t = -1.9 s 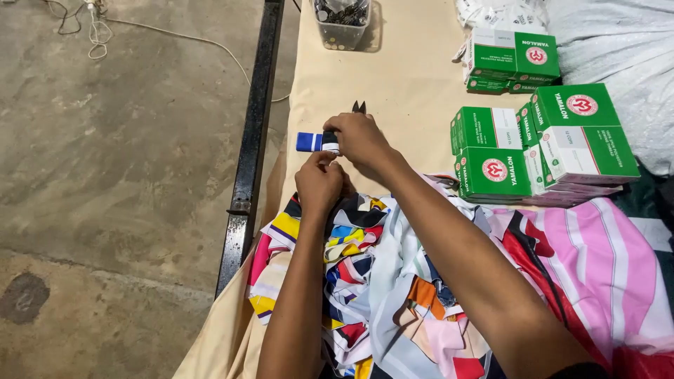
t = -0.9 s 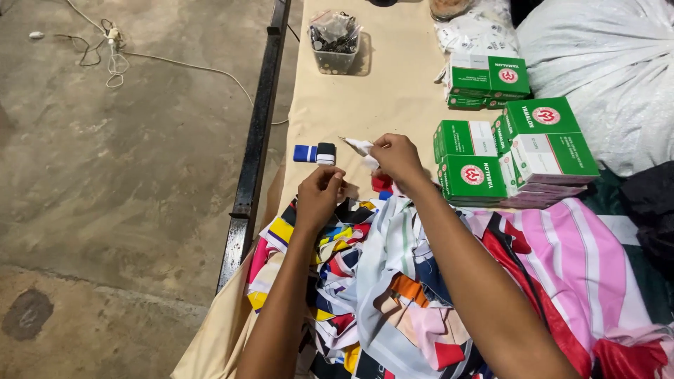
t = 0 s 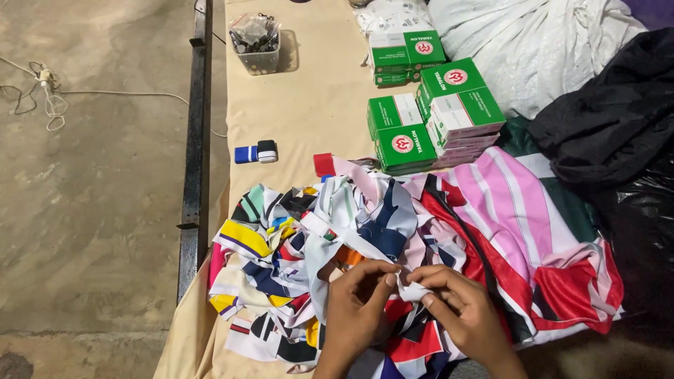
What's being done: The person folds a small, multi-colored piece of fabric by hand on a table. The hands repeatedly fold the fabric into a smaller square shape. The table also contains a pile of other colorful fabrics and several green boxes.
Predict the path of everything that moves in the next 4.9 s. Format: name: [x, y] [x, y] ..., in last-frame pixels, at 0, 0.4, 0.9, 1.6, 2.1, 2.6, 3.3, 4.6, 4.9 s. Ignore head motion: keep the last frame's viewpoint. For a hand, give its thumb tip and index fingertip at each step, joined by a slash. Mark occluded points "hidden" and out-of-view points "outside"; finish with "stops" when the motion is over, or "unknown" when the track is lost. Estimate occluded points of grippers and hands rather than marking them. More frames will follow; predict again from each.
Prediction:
white fabric strip wrapped on red-green thread snips: [412, 290] [390, 274] [414, 269] [398, 243] [400, 267] [394, 275] [396, 282] stops
left hand: [394, 276]/[398, 270] [416, 308]/[425, 301] [415, 311]/[413, 316] [383, 261]/[389, 234] [396, 274]/[402, 271] [401, 280]/[398, 272] [403, 287]/[406, 285] [393, 283]/[401, 269] [400, 293]/[406, 269]
right hand: [423, 296]/[415, 292] [420, 283]/[403, 278] [453, 285]/[444, 284] [436, 270]/[438, 236] [420, 275]/[412, 277] [414, 276]/[407, 282] [408, 285]/[406, 292] [409, 289]/[407, 288] [403, 294]/[403, 298]

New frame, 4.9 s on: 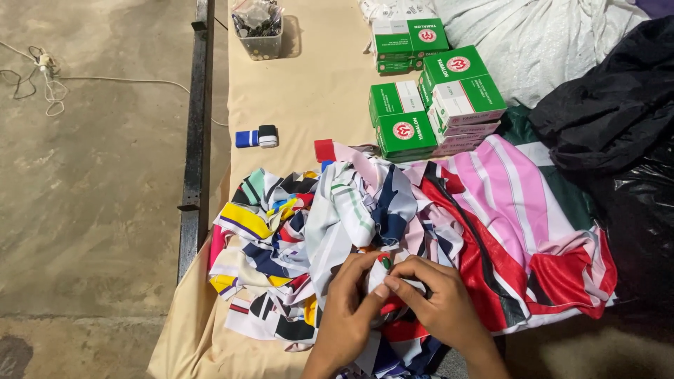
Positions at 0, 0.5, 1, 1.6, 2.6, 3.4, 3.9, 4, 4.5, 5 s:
left hand: [385, 282]/[391, 257] [366, 269]/[376, 259] [387, 288]/[374, 270] [374, 277]/[369, 263] [361, 268]/[372, 268] [370, 271]/[376, 271] [369, 276]/[374, 281] [369, 278]/[375, 282] [358, 267]/[361, 263] [364, 278]/[371, 269]
right hand: [388, 282]/[389, 286] [392, 289]/[391, 283] [405, 288]/[404, 311] [386, 289]/[387, 284] [380, 290]/[381, 272] [392, 272]/[389, 267] [384, 287]/[382, 286] [385, 288]/[384, 288] [374, 302]/[382, 285] [401, 284]/[395, 283]

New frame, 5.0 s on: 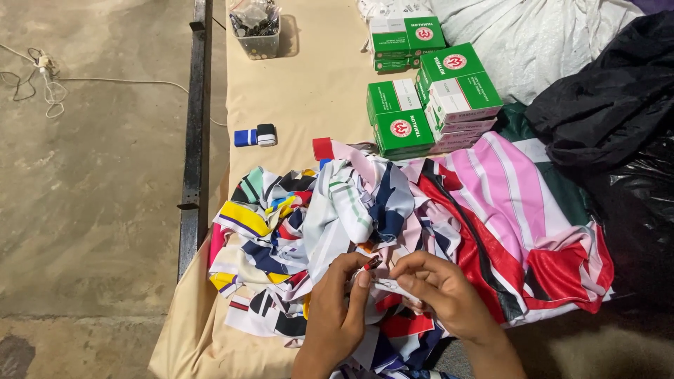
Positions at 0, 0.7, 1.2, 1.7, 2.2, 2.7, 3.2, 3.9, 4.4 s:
left hand: [364, 273]/[371, 265] [358, 260]/[370, 261] [369, 270]/[374, 254] [370, 268]/[372, 243] [384, 278]/[379, 268] [388, 278]/[390, 250] [391, 280]/[389, 270] [382, 279]/[380, 259] [369, 273]/[375, 253]
right hand: [400, 279]/[394, 278] [402, 283]/[390, 284] [417, 283]/[407, 283] [401, 281]/[391, 273] [403, 280]/[399, 285] [401, 279]/[396, 283] [402, 281]/[398, 280] [405, 275]/[396, 271] [405, 287]/[397, 290]

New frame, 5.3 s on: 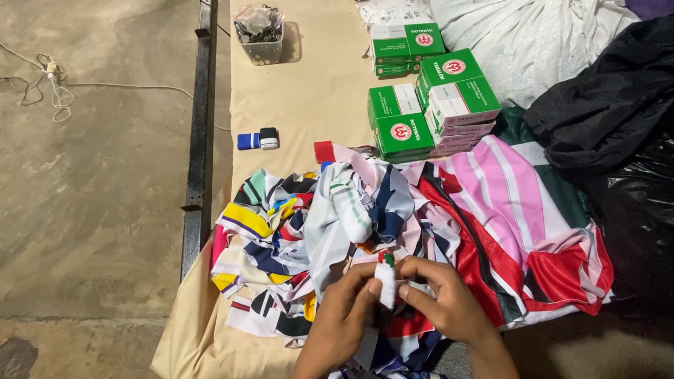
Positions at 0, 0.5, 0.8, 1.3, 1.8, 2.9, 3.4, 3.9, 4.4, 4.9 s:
white fabric strip wrapped on red-green thread snips: [385, 281] [383, 280] [383, 278] [379, 269] [381, 267] [375, 267] [376, 263] [376, 264] [379, 268] [369, 263]
left hand: [377, 281]/[390, 270] [375, 278]/[386, 273] [379, 277]/[379, 280] [369, 269]/[380, 254] [370, 267]/[387, 264] [389, 279]/[378, 246] [375, 270]/[380, 253] [366, 269]/[367, 248] [384, 274]/[386, 254] [363, 264]/[375, 246]
right hand: [397, 290]/[391, 288] [401, 279]/[396, 277] [404, 273]/[399, 273] [400, 278]/[397, 280] [404, 270]/[401, 269] [390, 275]/[387, 274] [395, 276]/[392, 275] [394, 279]/[390, 283] [385, 279]/[390, 281] [393, 287]/[382, 261]

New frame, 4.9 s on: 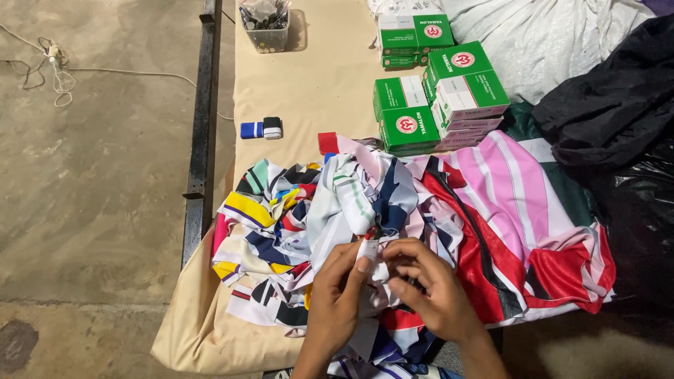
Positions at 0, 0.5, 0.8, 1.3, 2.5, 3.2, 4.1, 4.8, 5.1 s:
white fabric strip wrapped on red-green thread snips: [370, 257] [359, 257] [360, 256] [360, 258] [366, 260] [385, 276] [391, 290] [385, 282] [384, 283]
left hand: [364, 258]/[376, 240] [351, 257]/[365, 250] [354, 260]/[367, 250] [357, 260]/[364, 235] [368, 265]/[373, 242] [382, 277]/[396, 263] [402, 296]/[389, 290] [394, 292]/[387, 252] [397, 292]/[383, 272]
right hand: [393, 281]/[382, 255] [408, 271]/[409, 277] [395, 279]/[393, 263] [378, 293]/[375, 282] [380, 281]/[382, 278] [385, 301]/[376, 277] [411, 293]/[410, 302] [403, 284]/[397, 269] [400, 287]/[399, 266]

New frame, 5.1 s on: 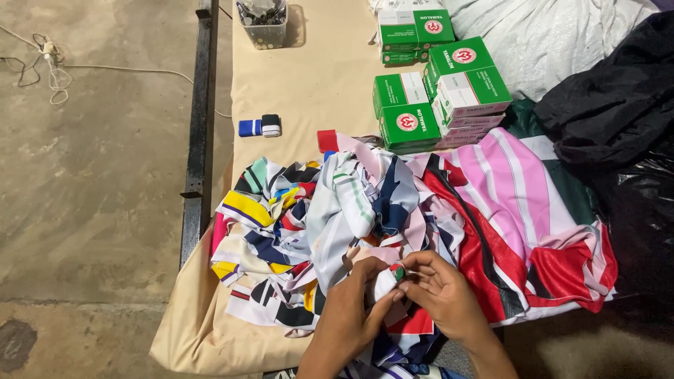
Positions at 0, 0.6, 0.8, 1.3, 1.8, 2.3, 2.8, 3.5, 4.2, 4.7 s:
white fabric strip wrapped on red-green thread snips: [386, 282] [398, 277] [400, 279] [401, 284] [395, 287] [394, 301] [389, 303] [395, 309] [398, 311] [398, 285]
left hand: [400, 292]/[386, 271] [397, 291]/[392, 279] [393, 292]/[393, 280] [391, 304]/[390, 297] [390, 296]/[379, 296] [402, 314]/[378, 295] [392, 324]/[380, 310] [390, 317]/[377, 310] [384, 325]/[376, 300] [381, 297]/[375, 277]
right hand: [402, 287]/[401, 265] [403, 284]/[410, 260] [400, 283]/[399, 263] [400, 288]/[398, 278] [399, 290]/[388, 274] [398, 297]/[390, 293] [404, 314]/[405, 315] [397, 306]/[393, 303] [384, 327]/[383, 295] [400, 306]/[400, 252]

